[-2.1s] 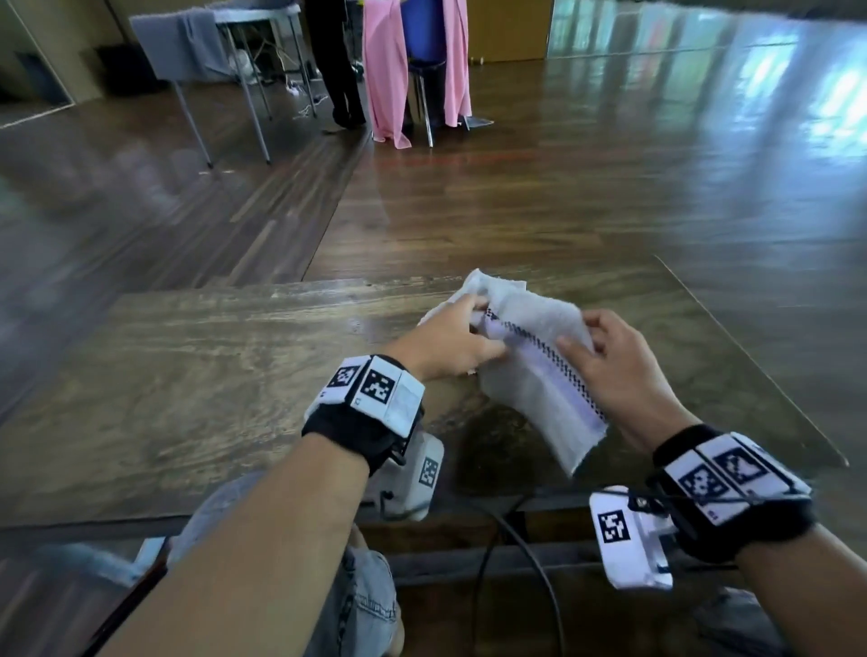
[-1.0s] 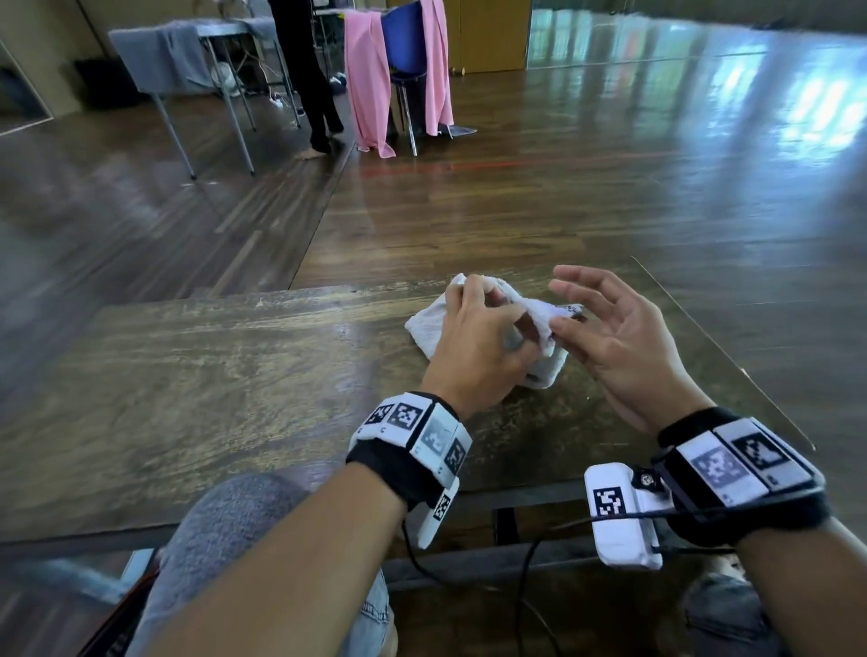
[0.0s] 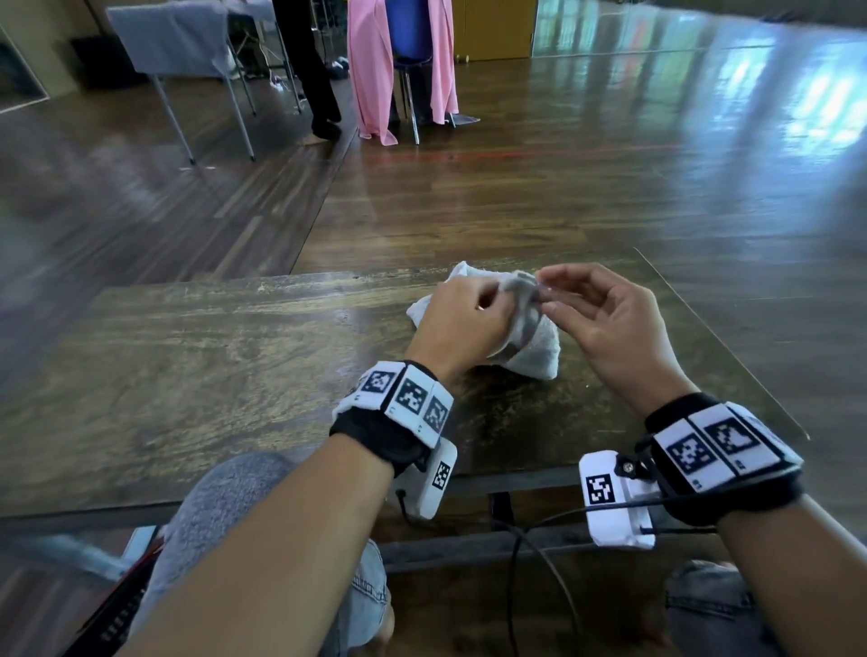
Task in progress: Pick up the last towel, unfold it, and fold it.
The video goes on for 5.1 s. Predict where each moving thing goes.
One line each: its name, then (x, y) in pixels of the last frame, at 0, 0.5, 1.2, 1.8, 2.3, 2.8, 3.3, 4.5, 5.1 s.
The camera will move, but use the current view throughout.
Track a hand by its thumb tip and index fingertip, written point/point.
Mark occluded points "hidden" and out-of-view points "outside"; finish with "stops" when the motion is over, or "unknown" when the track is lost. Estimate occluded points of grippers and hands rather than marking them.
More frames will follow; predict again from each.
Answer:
white towel with checkered stripe: (515, 322) (521, 298) (524, 321) (519, 275) (504, 273) (508, 395) (478, 155) (461, 279) (512, 361)
left hand: (510, 291)/(497, 322) (493, 255)/(512, 283) (503, 317)/(525, 250) (435, 134)/(446, 116) (399, 187)/(370, 230) (492, 387)/(470, 394) (394, 127)/(387, 158) (347, 302)/(359, 312) (371, 369)/(373, 380)
right hand: (545, 311)/(545, 280) (482, 367)/(491, 351) (532, 285)/(530, 300) (603, 280)/(610, 288) (638, 224)/(623, 235) (531, 376)/(538, 386) (578, 132)/(559, 132) (563, 284)/(554, 280) (669, 344)/(657, 364)

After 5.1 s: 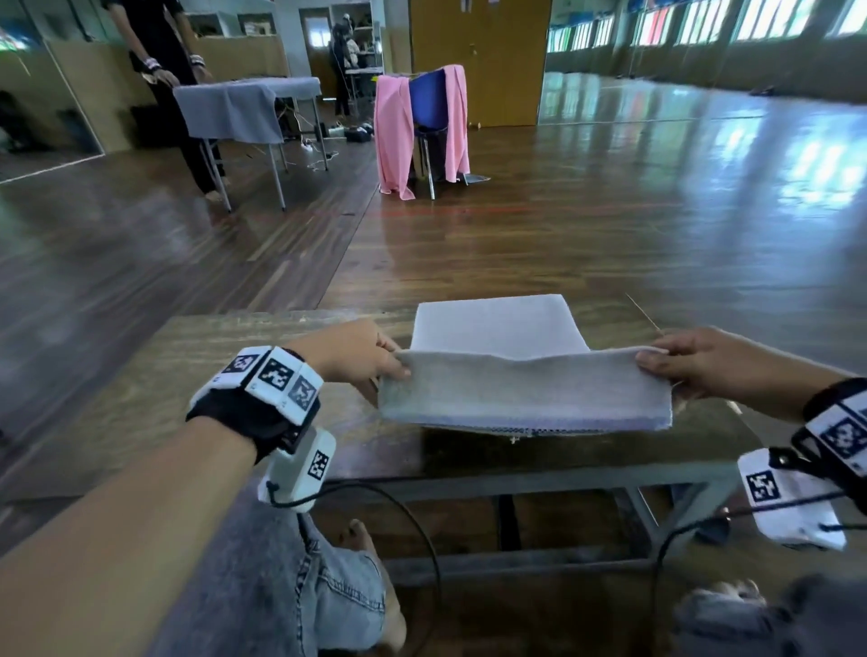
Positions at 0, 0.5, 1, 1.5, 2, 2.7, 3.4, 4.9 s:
white towel with checkered stripe: (515, 373) (527, 418) (513, 414) (511, 417) (508, 398) (522, 302) (510, 404) (500, 374)
left hand: (406, 377)/(408, 384) (420, 356)/(421, 364) (434, 325)/(424, 327) (438, 338)/(437, 340) (426, 327)/(428, 323) (409, 185)/(418, 183) (404, 382)/(400, 377) (412, 401)/(405, 397)
right hand: (634, 361)/(628, 377) (622, 340)/(621, 353) (564, 320)/(572, 326) (549, 337)/(557, 341) (580, 331)/(577, 326) (660, 192)/(649, 192) (632, 400)/(625, 401) (614, 397)/(611, 396)

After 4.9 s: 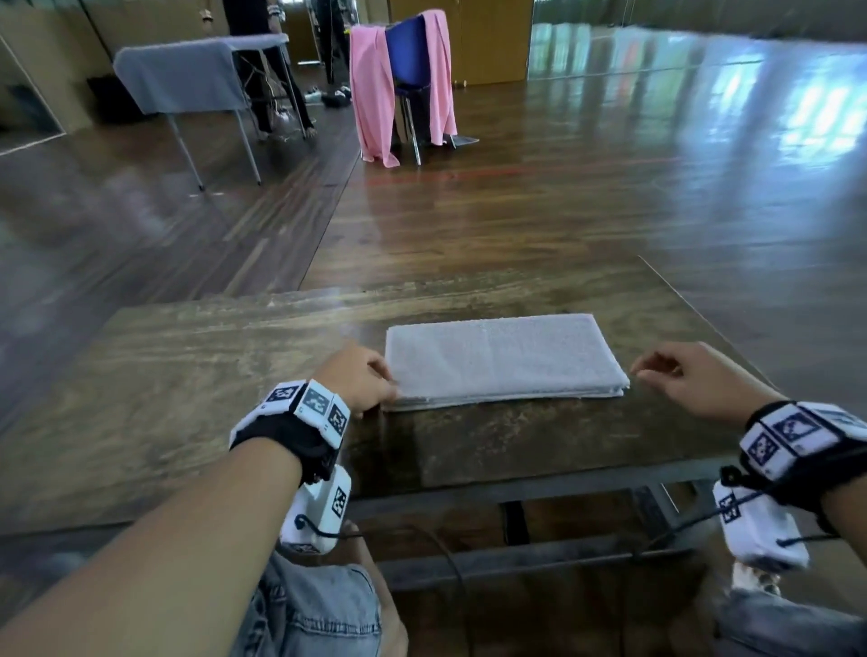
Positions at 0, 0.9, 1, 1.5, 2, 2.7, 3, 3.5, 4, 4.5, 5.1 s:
white towel with checkered stripe: (501, 359) (496, 368) (500, 392) (507, 404) (510, 404) (497, 397) (502, 385) (495, 402) (528, 437) (545, 421) (538, 412)
left hand: (397, 397)/(390, 393) (446, 394)/(437, 398) (448, 386)/(419, 416) (466, 404)/(464, 367) (457, 400)/(431, 359) (450, 397)/(422, 361) (442, 404)/(427, 407) (431, 498)/(473, 445) (480, 411)/(471, 435) (495, 384)/(483, 408) (491, 376)/(460, 382)
right hand: (638, 380)/(636, 380) (552, 390)/(551, 398) (547, 393)/(564, 419) (477, 421)/(480, 371) (498, 413)/(512, 362) (536, 403)/(555, 380) (544, 418)/(535, 384) (583, 470)/(543, 435) (565, 410)/(573, 439) (584, 384)/(604, 415) (568, 378)/(581, 363)

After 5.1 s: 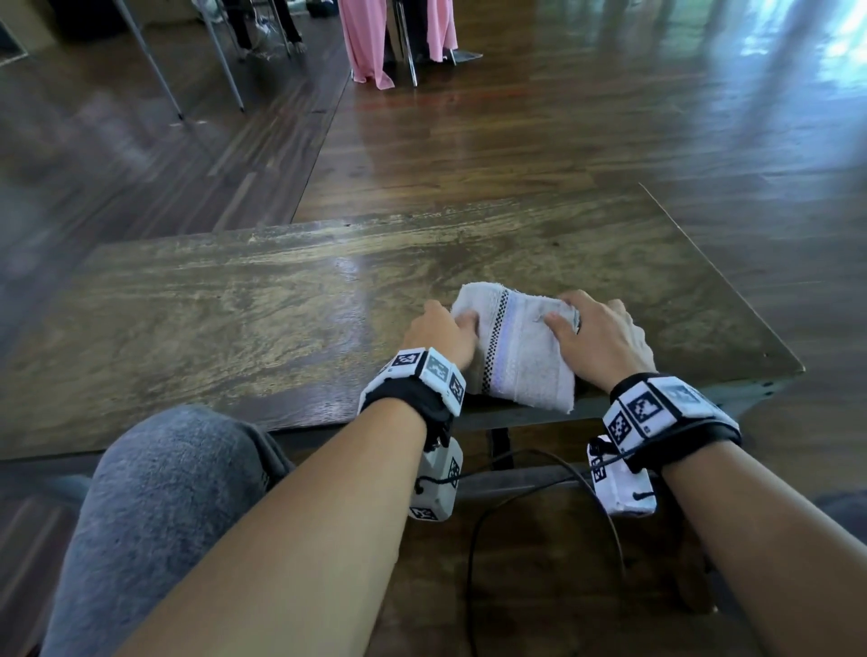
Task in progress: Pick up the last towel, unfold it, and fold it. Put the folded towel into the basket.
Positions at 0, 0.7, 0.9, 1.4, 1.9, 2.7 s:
white towel with checkered stripe: (518, 345) (532, 364) (528, 362) (526, 362) (526, 357) outside
left hand: (471, 310)/(441, 316) (522, 348)/(510, 316) (516, 346)/(509, 311) (500, 340)/(463, 307) (515, 309)/(490, 326) outside
right hand: (548, 311)/(564, 296) (530, 353)/(522, 321) (532, 355)/(537, 314) (542, 354)/(571, 311) (559, 334)/(585, 298) outside

